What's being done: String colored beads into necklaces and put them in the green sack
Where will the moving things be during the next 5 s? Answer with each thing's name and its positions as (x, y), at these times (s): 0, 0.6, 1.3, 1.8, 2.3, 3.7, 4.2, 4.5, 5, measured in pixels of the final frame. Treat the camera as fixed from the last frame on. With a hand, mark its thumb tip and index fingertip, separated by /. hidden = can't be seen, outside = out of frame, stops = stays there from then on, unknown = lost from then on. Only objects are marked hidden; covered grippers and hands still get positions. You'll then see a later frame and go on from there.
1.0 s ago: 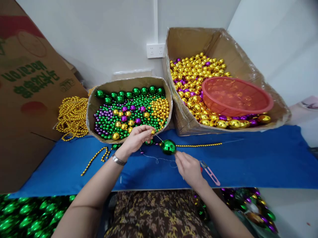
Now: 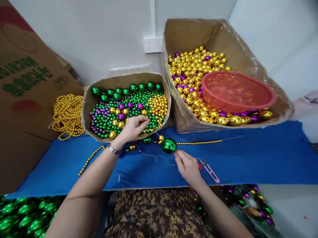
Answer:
long beading needle with thread: (158, 135) (156, 135) (157, 143) (158, 140) (156, 142) (162, 143) (167, 143) (162, 137) (160, 138)
large green bead: (169, 146) (166, 146) (163, 162) stops
medium purple bead: hidden hidden (135, 119) (140, 119) (140, 129) (149, 134) (164, 139) (167, 144) (166, 145)
left hand: (148, 120)/(149, 121) (151, 126)/(153, 126) (151, 130)/(151, 128) (142, 122)/(144, 116) (140, 130)/(141, 124) (155, 135)/(155, 126) (149, 124)/(152, 122) (146, 130)/(149, 131) (147, 124)/(150, 122)
right hand: (176, 154)/(171, 154) (173, 153)/(170, 155) (165, 152)/(159, 148) (167, 152)/(162, 149) (166, 154)/(162, 151) (170, 152)/(166, 149) stops

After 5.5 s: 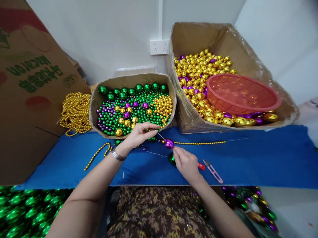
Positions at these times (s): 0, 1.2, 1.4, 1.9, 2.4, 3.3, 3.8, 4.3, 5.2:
long beading needle with thread: (163, 138) (158, 137) (158, 137) (163, 142) (162, 144) (168, 144) (166, 145) (161, 144) (163, 146)
medium purple bead: (169, 144) (167, 147) (167, 147) (166, 147) (165, 147) (170, 149) (168, 151) (166, 150) (169, 150)
small green bead: (158, 131) (161, 140) (161, 141) (160, 139) (160, 142) (168, 143) (166, 145) (161, 144) (164, 145)
medium gold bead: hidden (149, 127) (149, 128) (154, 133) (154, 137) (163, 138) (160, 140) (155, 140) (158, 143)
small purple bead: hidden hidden hidden hidden hidden hidden (113, 112) (131, 121) (153, 141)
left hand: (156, 129)/(159, 125) (148, 125)/(147, 122) (148, 126)/(148, 122) (156, 135)/(150, 125) (158, 140)/(150, 127) (108, 115)/(109, 114) (112, 115)/(114, 114) (131, 119)/(133, 117) (153, 139)/(153, 136)

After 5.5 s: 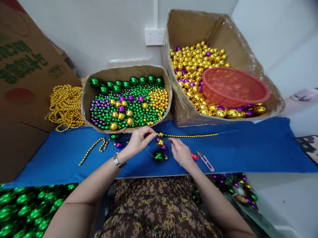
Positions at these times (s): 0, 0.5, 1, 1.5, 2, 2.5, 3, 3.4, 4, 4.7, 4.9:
long beading needle with thread: (162, 136) (169, 124) (212, 130) (268, 103) (273, 116) (257, 116) (204, 116) (189, 120) (181, 125) (175, 124) (175, 123)
large green bead: (158, 156) (158, 156) (149, 148) (136, 154) (133, 153) (130, 152) (126, 150) stops
medium gold bead: (160, 143) (160, 143) (158, 145) (156, 147) (153, 150) (151, 145) stops
partly strung bead necklace: (118, 145) (118, 145) (121, 145) (122, 144) (117, 141) (100, 148) (115, 149) stops
left hand: (157, 133)/(156, 134) (163, 127)/(162, 116) (175, 154)/(175, 155) (162, 151)/(162, 149) (149, 153)/(149, 140) (129, 147)/(126, 136) (150, 126)/(148, 126) (149, 107)/(148, 104) (149, 106)/(148, 106) (147, 111)/(145, 108) (144, 106)/(145, 106)
right hand: (172, 144)/(167, 139) (171, 134)/(166, 134) (202, 128)/(194, 127) (239, 122)/(231, 123) (262, 121)/(253, 122) (246, 127)/(238, 125) (197, 135)/(191, 131) (189, 137)/(183, 133) (183, 138)/(178, 135) (181, 139)/(175, 135) (179, 139)/(174, 135)

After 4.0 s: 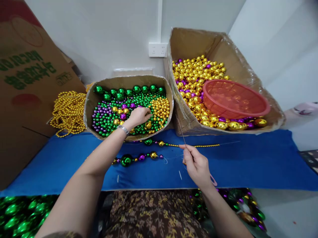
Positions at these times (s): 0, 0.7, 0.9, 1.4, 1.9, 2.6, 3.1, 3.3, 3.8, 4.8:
long beading needle with thread: (183, 136) (177, 135) (176, 133) (184, 134) (236, 131) (247, 134) (256, 122) (257, 121) (241, 123) (208, 127)
large green bead: (127, 160) (127, 160) (127, 160) (127, 160) (127, 160) (127, 160) (121, 158) hidden hidden (117, 158)
medium purple bead: (142, 157) (142, 157) (142, 157) (142, 157) (142, 157) (137, 161) (137, 158) (137, 157) (133, 155) (133, 155)
partly strung bead necklace: (115, 161) (115, 161) (115, 161) (115, 161) (105, 158) (101, 159) (102, 159) (101, 159) (100, 159) hidden
left hand: (151, 115)/(149, 114) (148, 120)/(147, 116) (146, 114)/(147, 114) (158, 129)/(160, 126) (167, 163)/(166, 159) (160, 164)/(159, 161) (143, 165)/(145, 153) (131, 161)/(138, 152) (125, 160)/(130, 151) (155, 120)/(155, 120)
right hand: (185, 150)/(179, 146) (182, 151)/(176, 146) (181, 151)/(175, 146) (185, 151)/(179, 144) (215, 146)/(208, 139) (232, 142)/(224, 136) (233, 141)/(225, 134) (232, 141)/(224, 133) (222, 142)/(215, 134) (201, 148)/(196, 140)

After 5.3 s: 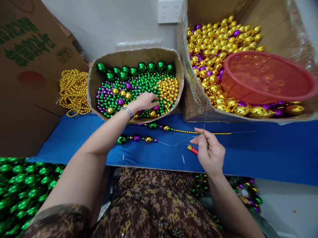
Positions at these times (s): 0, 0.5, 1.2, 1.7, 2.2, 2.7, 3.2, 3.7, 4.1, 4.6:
long beading needle with thread: (205, 117) (188, 116) (180, 114) (174, 117) (164, 122) (169, 132) (168, 135) (167, 120) stops
large green bead: (152, 67) (152, 67) (151, 64) (154, 93) (153, 107) (160, 119) (160, 125) (173, 128) stops
small gold bead: hidden hidden hidden hidden hidden hidden hidden hidden (168, 100) (161, 107)
left hand: (158, 103)/(157, 102) (149, 75)/(148, 74) (157, 67)/(153, 61) (149, 89)/(158, 86) (158, 114)/(152, 98) (160, 123)/(163, 110) (161, 131)/(158, 112) (162, 101)/(166, 100) (167, 100)/(169, 99) (161, 105)/(165, 105)
right hand: (200, 135)/(195, 128) (190, 132)/(185, 126) (185, 126)/(180, 121) (180, 131)/(175, 125) (177, 137)/(172, 132) (173, 138)/(168, 134) (173, 141)/(168, 138) (179, 137)/(175, 137) stops

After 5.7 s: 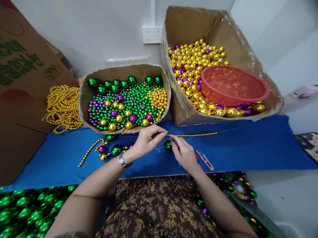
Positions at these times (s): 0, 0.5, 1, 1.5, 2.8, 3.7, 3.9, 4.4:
long beading needle with thread: (168, 135) (177, 126) (283, 104) (217, 121) (159, 132) (162, 137) (164, 138) (166, 125)
large green bead: (168, 145) (172, 149) (157, 149) (148, 150) stops
small gold bead: (162, 139) (162, 143) (163, 147) (156, 152) stops
medium purple bead: (150, 118) (150, 118) (150, 118) (149, 118) (148, 119) (152, 127) (158, 131) (172, 133)
left hand: (166, 134)/(168, 134) (177, 156)/(179, 145) (162, 153)/(161, 146) (150, 125)/(151, 122) (143, 115)/(144, 114) (155, 128)/(149, 120) (157, 129)/(154, 120) (153, 113)/(156, 115)
right hand: (173, 143)/(169, 136) (179, 136)/(173, 136) (250, 123)/(239, 125) (209, 130)/(202, 125) (170, 145)/(166, 143) (168, 146)/(164, 145) (169, 144)/(165, 142) (176, 140)/(173, 140)

